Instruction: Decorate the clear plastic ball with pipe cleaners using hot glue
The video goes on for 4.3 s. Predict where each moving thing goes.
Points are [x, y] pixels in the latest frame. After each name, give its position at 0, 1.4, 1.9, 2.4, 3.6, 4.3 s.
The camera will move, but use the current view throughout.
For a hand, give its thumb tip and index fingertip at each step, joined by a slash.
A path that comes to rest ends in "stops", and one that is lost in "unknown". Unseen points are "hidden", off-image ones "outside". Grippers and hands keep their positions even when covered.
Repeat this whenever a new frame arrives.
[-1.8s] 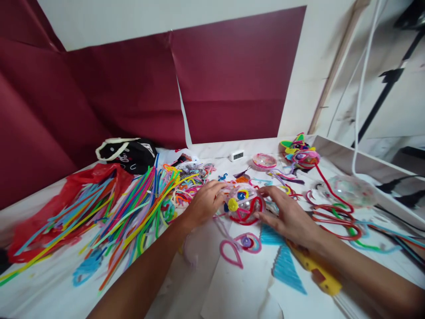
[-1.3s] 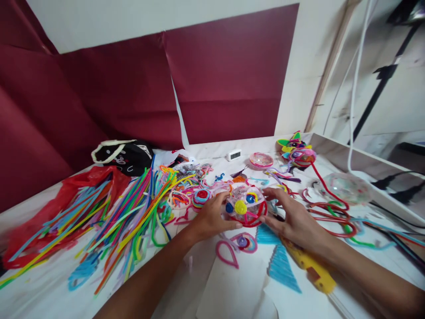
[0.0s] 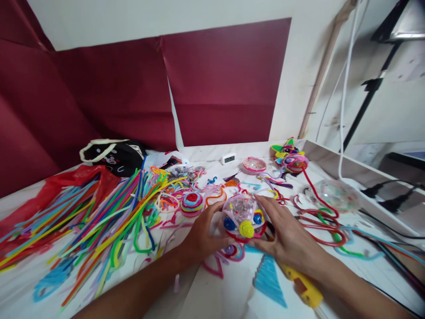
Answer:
left hand: [233, 243]/[224, 203] [236, 243]/[226, 206] [235, 246]/[227, 206] [223, 231]/[222, 207] [232, 245]/[227, 204] [227, 234]/[228, 203]

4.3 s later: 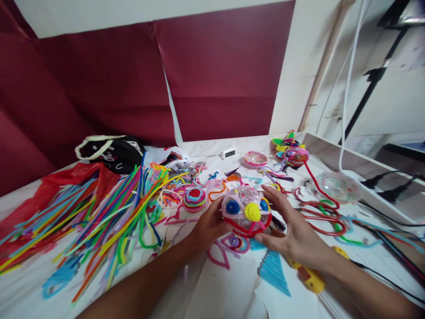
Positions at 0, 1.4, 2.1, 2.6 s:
right hand: [258, 235]/[263, 188] [258, 229]/[255, 193] [249, 236]/[251, 189] [245, 236]/[246, 192]

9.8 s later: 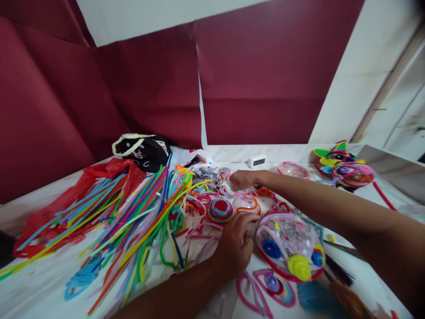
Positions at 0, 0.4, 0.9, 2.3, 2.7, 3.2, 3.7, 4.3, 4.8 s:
left hand: [246, 238]/[261, 221] [245, 238]/[260, 221] [243, 234]/[257, 219] [233, 188]/[236, 184] unknown
right hand: [232, 192]/[230, 187] [235, 180]/[233, 178] [264, 195]/[256, 189] outside outside outside outside/[367, 310] outside outside

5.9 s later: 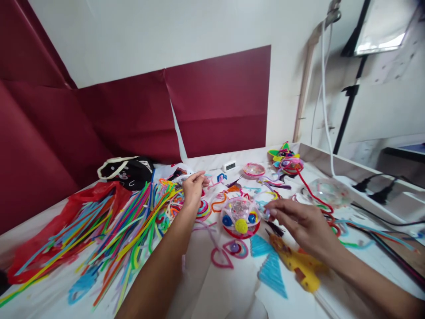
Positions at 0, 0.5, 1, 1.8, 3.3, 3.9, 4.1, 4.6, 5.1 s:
decorated clear plastic ball: [240, 217] [240, 217] [240, 217] [240, 217] [240, 217] [240, 217] [240, 217] [240, 217] [221, 214]
short light blue pipe cleaner: [213, 180] [222, 182] [227, 178] [233, 178] [235, 175] [234, 178] [236, 180] [245, 184] [247, 190]
small dark blue pipe cleaner scrap: [221, 177] [230, 183] hidden hidden [245, 209] stops
left hand: [203, 176]/[205, 172] [215, 178]/[217, 173] [224, 176]/[224, 172] [228, 179]/[231, 179] [231, 178]/[233, 177] [230, 178]/[229, 180] [234, 179]/[233, 182] [233, 185]/[234, 177] [216, 214]/[210, 207]
right hand: [271, 212]/[264, 211] [246, 176]/[247, 178] [234, 183]/[232, 184] [239, 178]/[239, 180] [238, 175]/[240, 175] [239, 179]/[241, 179] [238, 181]/[240, 181] [246, 179]/[249, 179] [248, 186]/[250, 186]

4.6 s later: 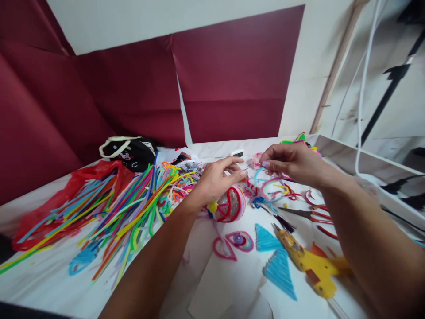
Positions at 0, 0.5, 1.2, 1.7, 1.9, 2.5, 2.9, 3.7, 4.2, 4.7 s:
decorated clear plastic ball: [228, 204] [227, 203] [242, 212] [242, 216] [243, 215] [247, 215] [248, 217] [248, 216] stops
short light blue pipe cleaner: [258, 172] [258, 179] [265, 190] [264, 209] [267, 209] [272, 203] [272, 204] [270, 211] [267, 207] [268, 205]
left hand: [244, 172]/[245, 163] [221, 203]/[214, 195] [243, 230]/[234, 190] [243, 230]/[233, 193] [246, 231]/[233, 193] [245, 236]/[234, 195] [248, 240]/[235, 197] [249, 235]/[233, 198] stops
right hand: [261, 166]/[264, 167] [260, 175]/[262, 176] [273, 190]/[269, 192] [272, 214]/[267, 214] [274, 212]/[269, 212] [280, 204]/[275, 208] [277, 207]/[275, 209] [274, 214]/[271, 216] stops

